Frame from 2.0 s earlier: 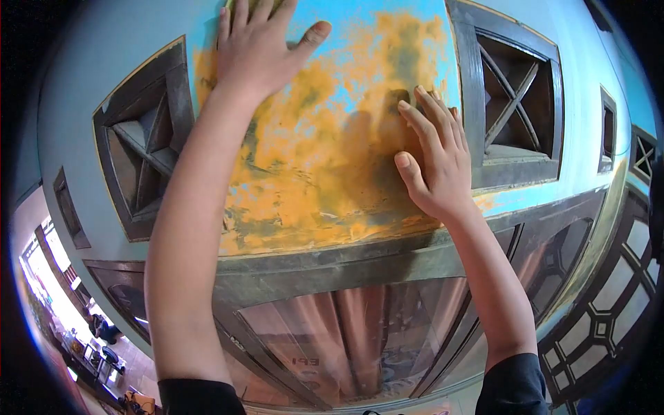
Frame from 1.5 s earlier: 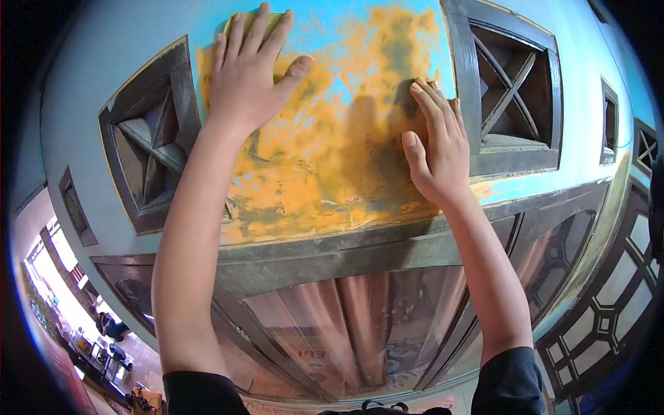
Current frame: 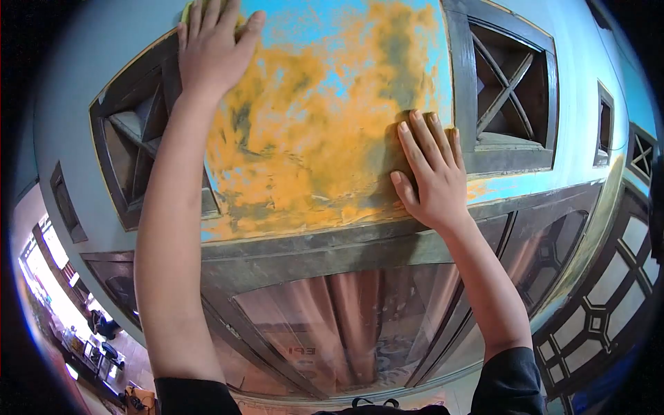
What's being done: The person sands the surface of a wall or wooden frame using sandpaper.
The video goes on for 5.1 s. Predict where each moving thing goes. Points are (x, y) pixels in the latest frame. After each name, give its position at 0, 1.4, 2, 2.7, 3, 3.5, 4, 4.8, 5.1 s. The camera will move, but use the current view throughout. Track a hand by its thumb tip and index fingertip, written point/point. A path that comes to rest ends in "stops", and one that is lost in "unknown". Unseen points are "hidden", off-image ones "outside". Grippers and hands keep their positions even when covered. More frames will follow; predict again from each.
yellow-green sandpaper piece: (204, 15) (384, 55) (417, 74) (424, 132) (426, 166) (383, 130) (319, 211) (162, 228) (168, 232)
left hand: (260, 16)/outside (407, 119)/(417, 71) (427, 160)/(444, 102) (424, 209)/(452, 157) (422, 234)/(454, 189) (408, 199)/(418, 146) (352, 246)/(335, 200) (197, 240)/(170, 216) (201, 249)/(178, 219)
right hand: (399, 169)/(403, 123) (496, 138)/(499, 101) (464, 152)/(475, 117) (463, 181)/(466, 147) (463, 184)/(467, 151) (461, 201)/(469, 172) (404, 232)/(422, 198) (342, 248)/(370, 208) (336, 245)/(369, 207)

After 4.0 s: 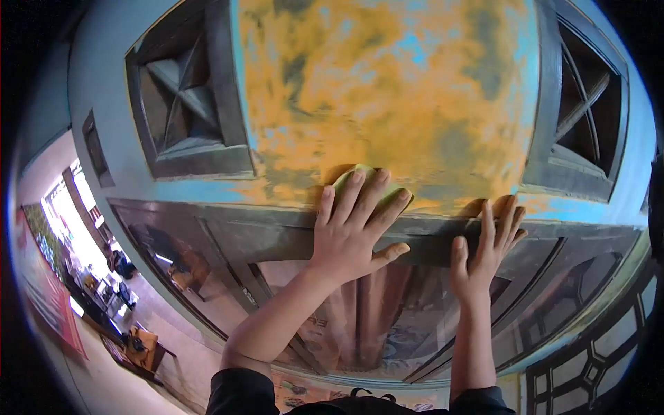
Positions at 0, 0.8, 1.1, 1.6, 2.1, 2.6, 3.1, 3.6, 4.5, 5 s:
yellow-green sandpaper piece: (370, 191) (190, 183) (195, 188) (213, 201) (216, 184) (238, 203) (240, 190) (253, 201) (290, 160) (316, 135)
left hand: (399, 238)/(390, 182) (226, 200)/(200, 171) (229, 211)/(209, 175) (256, 230)/(226, 189) (266, 219)/(227, 169) (296, 241)/(251, 192) (303, 225)/(260, 177) (316, 235)/(271, 189) unknown
right hand: (458, 234)/(485, 201) (388, 238)/(429, 200) (382, 233)/(428, 199) (378, 232)/(427, 198) (384, 220)/(405, 183) (391, 234)/(403, 203) (391, 240)/(403, 212) (390, 243)/(402, 214) (388, 245)/(400, 218) (417, 258)/(438, 218)

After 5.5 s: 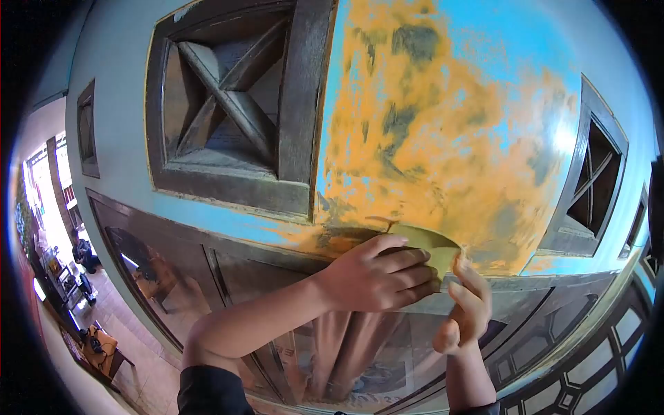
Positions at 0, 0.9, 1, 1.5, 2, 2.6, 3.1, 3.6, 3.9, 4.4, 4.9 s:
yellow-green sandpaper piece: (420, 252) (403, 247) (401, 239) (418, 184) (407, 180) (384, 206) (381, 146) (370, 178) (368, 162) (422, 131) (470, 162)
left hand: (412, 286)/(423, 286) (342, 272)/(347, 253) (340, 274)/(345, 254) (328, 272)/(332, 244) (331, 274)/(332, 246) (327, 280)/(331, 253) (318, 292)/(326, 263) (298, 272)/(302, 254) (299, 272)/(301, 255) (298, 273)/(301, 252) (356, 263)/(365, 215)
right hand: (444, 327)/(444, 285) (380, 295)/(371, 251) (383, 292)/(365, 251) (369, 256)/(374, 196) (360, 252)/(372, 188) (341, 257)/(341, 205) (339, 218)/(348, 160) (327, 251)/(337, 193) (330, 247)/(333, 179) (374, 202)/(387, 135) (424, 224)/(430, 162)

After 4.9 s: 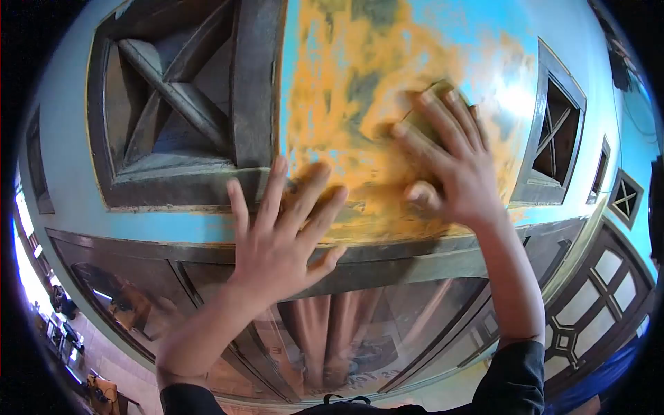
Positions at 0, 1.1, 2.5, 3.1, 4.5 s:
yellow-green sandpaper piece: (440, 122) (498, 123) (420, 209) (479, 134) (502, 111)
left hand: (334, 244)/(335, 191) (381, 103)/(381, 41) (371, 113)/(378, 52) (363, 193)/(373, 134) (391, 56)/outside
right hand: (401, 191)/(397, 127) (458, 154)/(471, 104) (382, 259)/(377, 214) (441, 176)/(438, 128) (465, 146)/(468, 94)

